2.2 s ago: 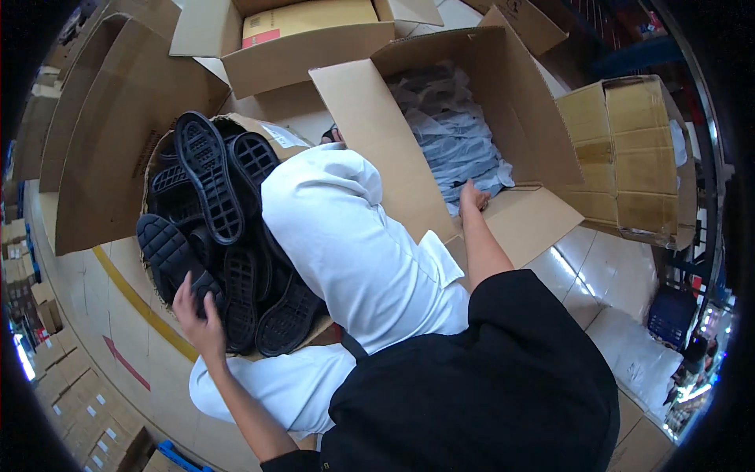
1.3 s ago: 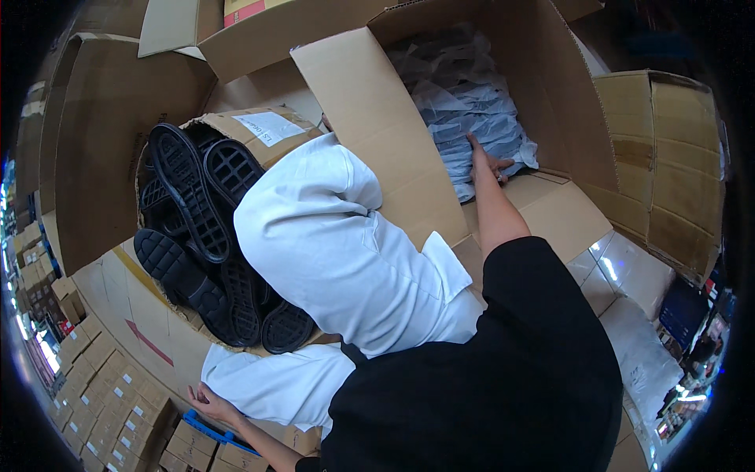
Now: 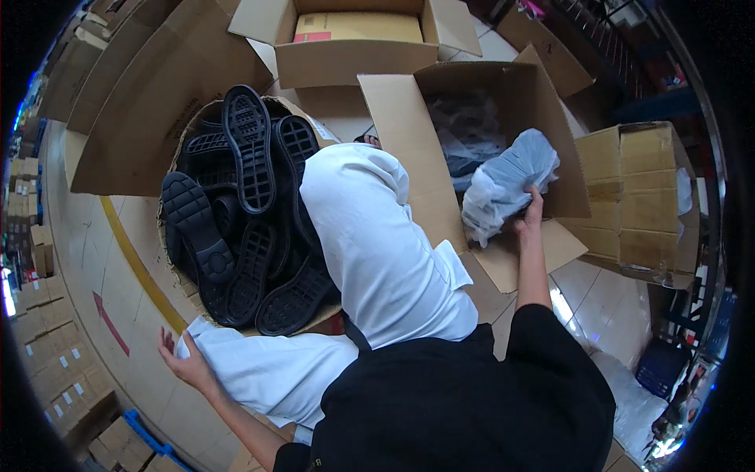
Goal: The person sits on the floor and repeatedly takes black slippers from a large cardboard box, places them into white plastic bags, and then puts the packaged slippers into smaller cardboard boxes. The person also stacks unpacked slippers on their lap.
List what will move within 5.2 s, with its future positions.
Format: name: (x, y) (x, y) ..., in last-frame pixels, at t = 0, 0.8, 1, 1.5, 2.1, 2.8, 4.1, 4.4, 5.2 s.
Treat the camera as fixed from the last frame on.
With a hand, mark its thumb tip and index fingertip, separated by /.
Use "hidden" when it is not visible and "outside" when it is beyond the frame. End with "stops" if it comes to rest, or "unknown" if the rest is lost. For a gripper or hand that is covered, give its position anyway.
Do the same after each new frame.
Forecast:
bundle of black soles in white plastic: (507, 186) (315, 293) (313, 316) (311, 291) (342, 314) (321, 290) (319, 302) (314, 301) (292, 317)
bunch of white plastic bags: hidden hidden hidden hidden (136, 238) (98, 190) (137, 242) (159, 143) (207, 260)
left hand: (182, 335)/(162, 331) (284, 300)/(273, 267) (300, 294)/(289, 255) (316, 277)/(305, 244) (287, 285)/(303, 248) (278, 286)/(294, 254) (263, 288)/(296, 256) (265, 292)/(294, 261) (260, 290)/(288, 262)
right hand: (524, 183)/(512, 179) (290, 299)/(268, 214) (230, 275)/(228, 252) (192, 236)/(206, 226) (24, 197)/(37, 175) unknown

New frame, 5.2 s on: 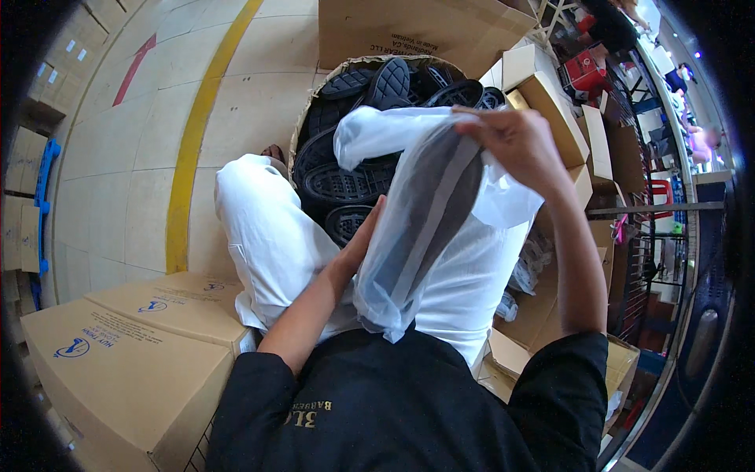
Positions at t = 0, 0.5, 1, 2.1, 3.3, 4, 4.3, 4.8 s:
bundle of black soles in white plastic: (407, 242) (411, 254) (407, 251) (391, 262) (445, 162) hidden hidden hidden
bunch of white plastic bags: (454, 147) (541, 97) (559, 99) (514, 148) (521, 225) (486, 122) (628, 130) (489, 220)
left hand: (384, 199)/(409, 207) (411, 225)/(420, 218) (399, 236)/(411, 225) (404, 227)/(395, 193) (421, 185)/(419, 117) (412, 151)/(381, 87) (361, 151)/(317, 88) (486, 251)/(491, 212)
right hand: (466, 128)/(461, 117) (633, 33)/(638, 32) unknown

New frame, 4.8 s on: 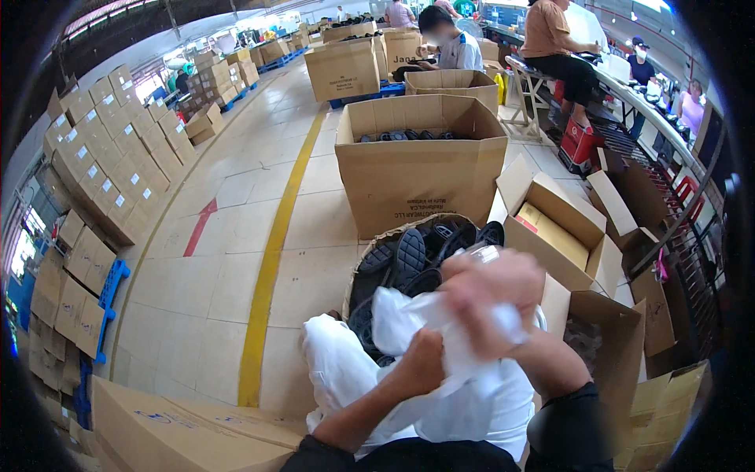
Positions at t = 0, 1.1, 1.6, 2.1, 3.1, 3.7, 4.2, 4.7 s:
bunch of white plastic bags: (442, 342) (417, 336) (459, 310) (607, 323) hidden hidden hidden hidden
bundle of black soles in white plastic: hidden hidden hidden hidden (549, 403) (552, 407) (555, 395) (563, 384)
black rubber sole: hidden (479, 311) (483, 321) (486, 329) (469, 333) (461, 333) stops
left hand: (479, 362)/(475, 335) (407, 312)/(390, 274) (448, 344)/(437, 329) (474, 381)/(484, 371) (451, 368)/(455, 365) (451, 371)/(455, 367) (459, 368)/(461, 364) (458, 370)/(460, 365)
right hand: (431, 296)/(448, 307) (425, 369)/(413, 326) (482, 304)/(472, 277) (593, 328)/(620, 303) (536, 412)/(539, 394) (536, 410)/(539, 395) (539, 409)/(549, 398) (554, 393)/(558, 392)

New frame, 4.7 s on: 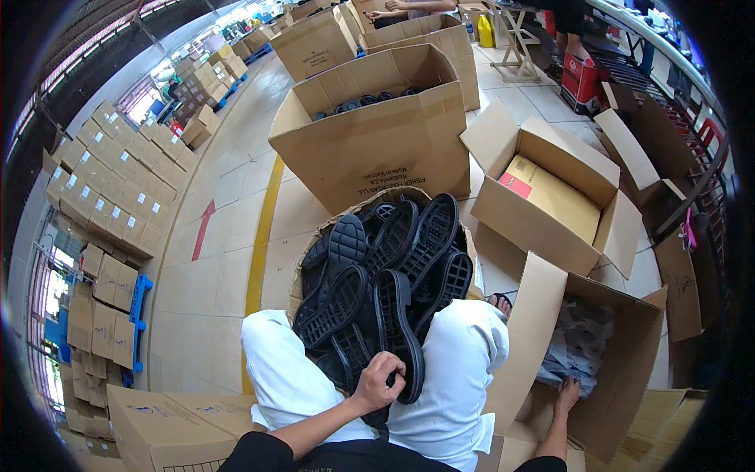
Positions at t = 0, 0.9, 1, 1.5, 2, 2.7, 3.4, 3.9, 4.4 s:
bundle of black soles in white plastic: (569, 372) (567, 363) (569, 363) (563, 367) (565, 371) (587, 370) (569, 329) (344, 315) (344, 328)
black rubber sole: (398, 334) (392, 336) (396, 333) (395, 336) (394, 338) (401, 332) (342, 323) hidden hidden
left hand: (399, 374)/(399, 370) (394, 377)/(395, 373) (397, 373)/(397, 369) (393, 372)/(395, 369) (401, 378)/(381, 352) (422, 360)/(391, 323) (398, 385)/(389, 305) (319, 319)/(358, 312) (309, 319)/(364, 302)
right hand: (558, 382)/(563, 381) (561, 368)/(565, 350) (563, 367)/(568, 350) (555, 364)/(560, 352) (553, 372)/(558, 359) (576, 387)/(603, 367) (508, 364)/(533, 308) (337, 293)/(370, 272) (322, 221)/(350, 197)

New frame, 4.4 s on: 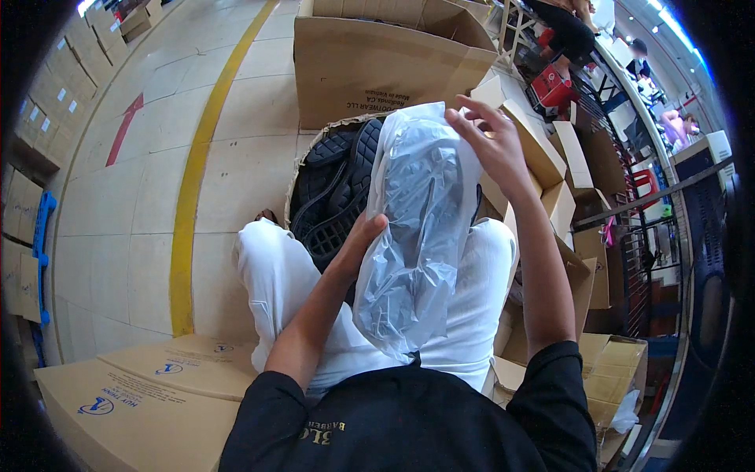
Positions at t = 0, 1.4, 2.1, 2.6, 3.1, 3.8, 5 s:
bundle of black soles in white plastic: (415, 230) (352, 207) (388, 224) (385, 253) (330, 188) (398, 196) (412, 203)
bunch of white plastic bags: hidden (487, 216) (467, 252) (446, 197) (482, 197) (502, 262) (497, 258)
left hand: (373, 218)/(402, 209) (312, 177)/(343, 170) (359, 186)/(390, 193) (360, 184)/(387, 193) (331, 187)/(313, 171) (393, 237)/(370, 186) (404, 240)/(372, 181)
right hand: (450, 115)/(459, 105) (408, 275)/(375, 244) (413, 300)/(387, 289) (489, 232)/(489, 225) (559, 180)/(566, 174) (420, 148)/(428, 138) (480, 126)/(480, 138)

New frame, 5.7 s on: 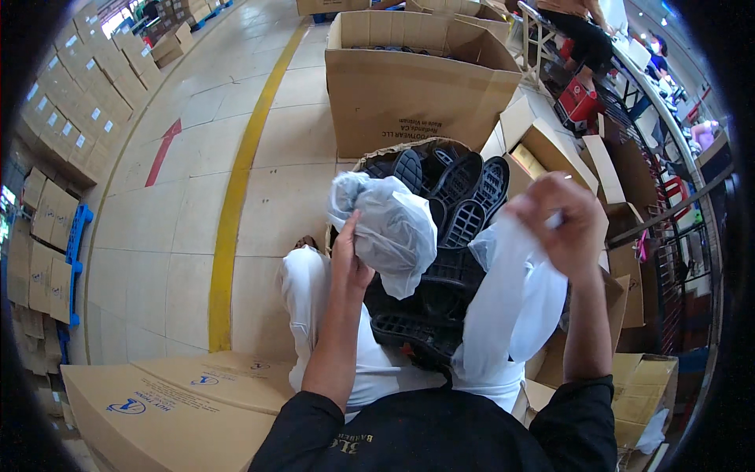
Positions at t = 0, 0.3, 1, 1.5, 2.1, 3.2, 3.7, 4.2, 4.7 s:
bundle of black soles in white plastic: (387, 230) (406, 233) hidden hidden hidden hidden hidden hidden hidden
bunch of white plastic bags: (510, 295) (487, 326) (504, 268) (563, 259) (557, 254) (568, 304) hidden hidden hidden
black rubber sole: hidden hidden hidden hidden hidden hidden (481, 275) (394, 290) (391, 295)
left hand: (356, 211)/(375, 204) (381, 220)/(404, 217) (415, 226)/(426, 232) (412, 245)/(374, 184) (490, 315)/(493, 274) (518, 350)/(524, 314) (500, 341)/(512, 336) (421, 341)/(433, 302) (397, 319)/(403, 277)
right hand: (515, 212)/(526, 213) (435, 294)/(405, 278) (518, 210)/(516, 191) (668, 226)/(663, 197) (655, 233)/(647, 202) (584, 310)/(589, 282) unknown

